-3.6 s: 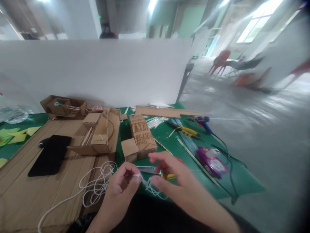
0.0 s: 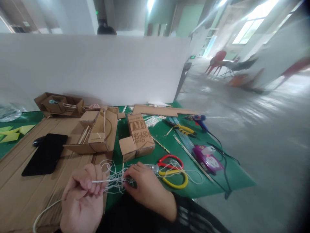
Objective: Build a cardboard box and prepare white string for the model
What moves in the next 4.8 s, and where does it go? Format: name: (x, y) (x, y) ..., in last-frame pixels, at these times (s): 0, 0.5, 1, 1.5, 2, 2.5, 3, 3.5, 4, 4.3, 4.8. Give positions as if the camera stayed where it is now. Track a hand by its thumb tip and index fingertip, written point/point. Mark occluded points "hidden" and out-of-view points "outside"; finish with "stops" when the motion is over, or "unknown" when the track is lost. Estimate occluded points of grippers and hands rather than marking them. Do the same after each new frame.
white string: (114, 180) (132, 180) (126, 184) (126, 184) (126, 185) (124, 186) (124, 186) (131, 181) (141, 185) (140, 187) (142, 190)
left hand: (94, 182)/(88, 192) (121, 179)/(127, 173) (134, 183)/(138, 181) (133, 182)/(138, 182) (135, 181)/(137, 182) (135, 183)/(137, 187) (132, 184)/(133, 188) (126, 179)/(127, 184) (134, 185)/(137, 192) (135, 187)/(139, 193) (135, 189)/(139, 196)
right hand: (125, 183)/(124, 181) (137, 182)/(140, 194) (142, 189)/(145, 201) (144, 184)/(144, 199) (145, 187)/(142, 195) (145, 191)/(144, 195) (152, 186)/(146, 192) (192, 151)/(189, 158) (159, 179)/(155, 177) (149, 188)/(145, 191) (149, 192)/(146, 192)

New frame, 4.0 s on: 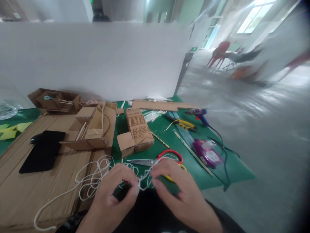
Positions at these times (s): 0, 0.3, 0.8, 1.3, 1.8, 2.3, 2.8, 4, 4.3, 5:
left hand: (132, 181)/(135, 188) (133, 183)/(137, 189) (133, 184)/(137, 192) (135, 184)/(138, 188) (134, 185)/(135, 186) (133, 183)/(136, 184) (133, 183)/(136, 179) (134, 177)/(135, 177) (134, 175)/(135, 179) (133, 174)/(132, 179)
right hand: (158, 175)/(154, 173) (147, 184)/(143, 187) (148, 187)/(145, 188) (148, 184)/(144, 185) (140, 184)/(145, 183) (143, 185)/(143, 185) (141, 181)/(144, 181) (143, 175)/(147, 176) (142, 176)/(146, 177) (140, 175)/(139, 169)

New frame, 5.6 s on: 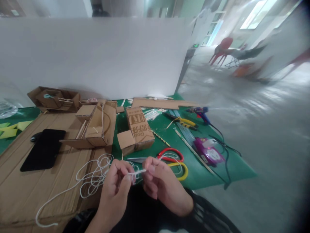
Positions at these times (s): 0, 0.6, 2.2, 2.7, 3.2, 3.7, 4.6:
white string: (135, 173) (137, 174) (119, 170) (118, 168) (119, 172) (122, 173) (140, 166)
left hand: (128, 172)/(127, 177) (132, 173)/(132, 179) (97, 163)/(92, 167) (91, 162)/(85, 165) (95, 167)/(88, 171) (115, 162)/(112, 164) (133, 170)/(136, 168)
right hand: (147, 164)/(147, 169) (139, 172)/(137, 169) unknown

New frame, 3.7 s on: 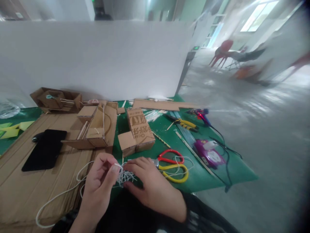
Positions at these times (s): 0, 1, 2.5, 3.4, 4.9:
white string: (123, 174) (141, 167) (119, 169) (111, 169) (111, 170)
left hand: (116, 163)/(112, 165) (134, 171)/(136, 170) (70, 165)/(69, 164) (151, 172)/(153, 174) (144, 171)/(146, 169)
right hand: (125, 186)/(121, 171) (158, 159)/(160, 162) (215, 143)/(211, 154) (164, 163)/(162, 168) (155, 168)/(157, 172)

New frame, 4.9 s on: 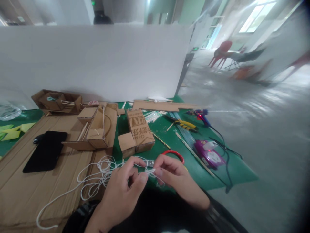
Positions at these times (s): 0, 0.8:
left hand: (144, 171)/(145, 170) (138, 165)/(139, 177)

